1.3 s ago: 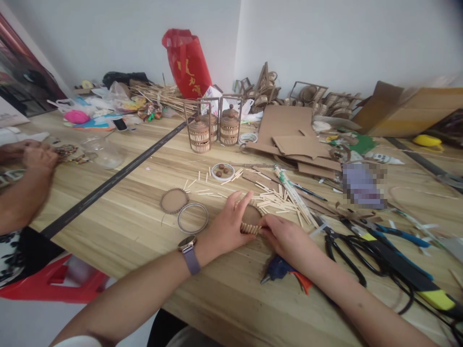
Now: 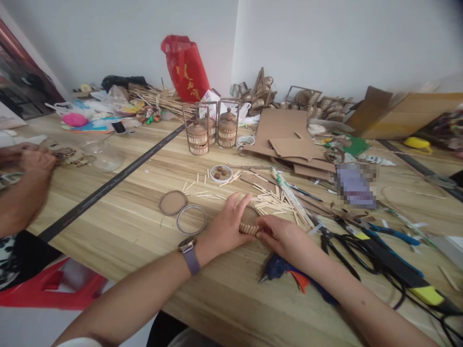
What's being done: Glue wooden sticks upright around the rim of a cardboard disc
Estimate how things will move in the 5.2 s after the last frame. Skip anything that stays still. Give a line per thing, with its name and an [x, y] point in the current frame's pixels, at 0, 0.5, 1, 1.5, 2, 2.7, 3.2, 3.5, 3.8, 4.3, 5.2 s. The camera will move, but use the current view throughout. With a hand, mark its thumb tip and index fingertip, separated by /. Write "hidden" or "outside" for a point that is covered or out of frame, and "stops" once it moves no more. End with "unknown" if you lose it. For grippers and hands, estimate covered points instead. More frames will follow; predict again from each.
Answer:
blue hot glue gun: [285, 268] [294, 261] [303, 251] [313, 240] [300, 245] [298, 245] [298, 245] [297, 245] [297, 245] [298, 245] [307, 235]
right hand: [261, 232]/[255, 227] [304, 280]/[305, 275] unknown

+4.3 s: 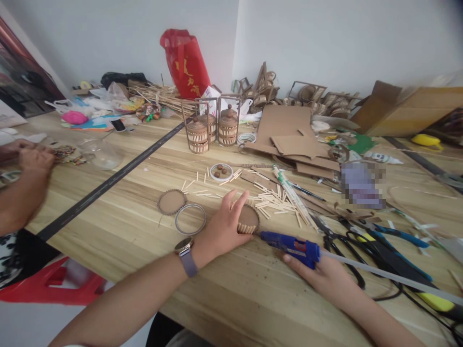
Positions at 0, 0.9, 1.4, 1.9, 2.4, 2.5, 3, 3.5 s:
blue hot glue gun: [300, 249] [310, 239] [296, 265] stops
right hand: [283, 253]/[278, 252] [296, 245]/[297, 259] unknown

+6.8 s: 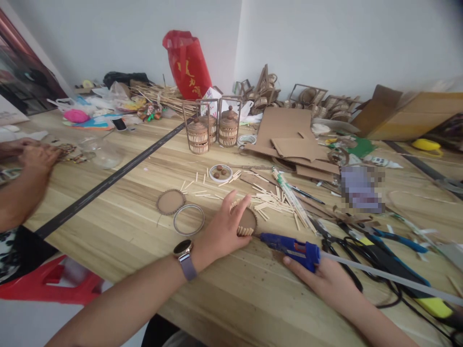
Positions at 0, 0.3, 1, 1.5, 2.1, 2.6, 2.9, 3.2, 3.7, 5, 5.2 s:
blue hot glue gun: [299, 250] [298, 249] [298, 249] [297, 250] [297, 249] [302, 244] [303, 254] [291, 261] [286, 265] stops
right hand: [284, 257]/[278, 255] [282, 255]/[277, 255] [283, 256]/[276, 253] [282, 256]/[275, 251] [282, 255]/[277, 254] [284, 249]/[280, 248] [297, 263]/[300, 284] [292, 263]/[308, 284] [269, 216]/[270, 220] [264, 232]/[261, 234] [262, 234]/[257, 237]

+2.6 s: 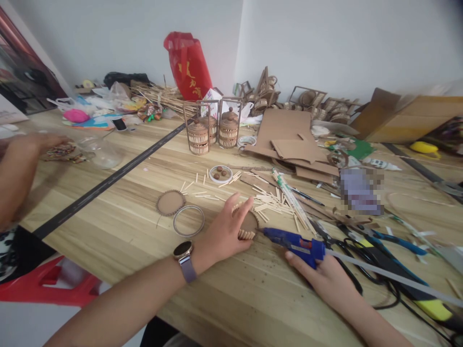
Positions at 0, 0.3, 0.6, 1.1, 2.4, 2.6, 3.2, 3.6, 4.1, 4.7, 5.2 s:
blue hot glue gun: [302, 246] [304, 256] [292, 263] [287, 267] stops
left hand: [246, 239]/[252, 198] [247, 241]/[252, 198] [247, 241]/[252, 198] [248, 240]/[253, 198] [249, 241]/[252, 198] [250, 240]/[253, 199] [250, 240]/[253, 198] [250, 240]/[254, 199] [250, 245]/[254, 200] [253, 256]/[255, 200] [250, 244]/[252, 197]
right hand: [285, 251]/[280, 249] [298, 265]/[300, 287] [292, 265]/[308, 286] [269, 217]/[270, 221] [265, 234]/[262, 236] [263, 235]/[257, 238] [260, 236]/[257, 241] [259, 234]/[257, 240] [260, 234]/[257, 241] [259, 234]/[257, 240] [259, 237]/[252, 236]

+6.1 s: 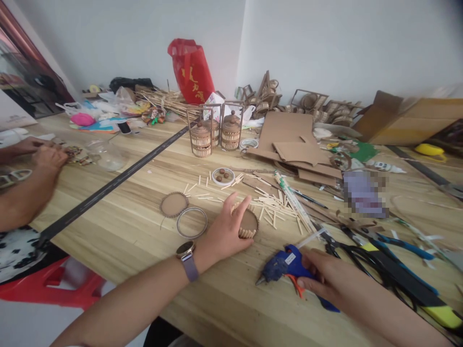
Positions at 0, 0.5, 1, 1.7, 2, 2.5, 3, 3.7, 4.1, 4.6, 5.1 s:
blue hot glue gun: [291, 262] [292, 244] [305, 243] [298, 248] [297, 248] [298, 248] [297, 249] [297, 249] [304, 242] [299, 262] [296, 259]
right hand: [298, 276]/[300, 274] [299, 256]/[298, 254] [289, 250]/[289, 252] [282, 254]/[275, 248] [281, 253]/[273, 247] [280, 253]/[271, 245] [280, 254]/[273, 250] [281, 255]/[274, 249] [284, 247]/[280, 245] [293, 268]/[306, 294] [293, 263]/[315, 283]

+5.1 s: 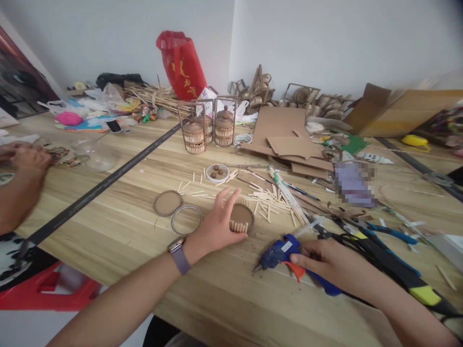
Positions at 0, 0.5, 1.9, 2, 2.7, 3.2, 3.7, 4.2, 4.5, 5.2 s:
blue hot glue gun: [289, 251] [279, 261] stops
left hand: [243, 235]/[240, 189] [242, 233]/[241, 189] [244, 234]/[244, 191] [244, 234]/[244, 191] [245, 235]/[244, 192] [244, 235]/[245, 192] [245, 237]/[246, 193] [244, 235]/[244, 192] [242, 238]/[247, 194] [237, 232]/[247, 196]
right hand: [287, 255]/[308, 273] [275, 219]/[271, 220] [257, 228]/[252, 231] [256, 228]/[251, 231] [253, 229]/[246, 229] [252, 229]/[252, 235] [251, 229]/[252, 234] [251, 228]/[250, 230] [254, 223]/[253, 223] [255, 228]/[253, 233]

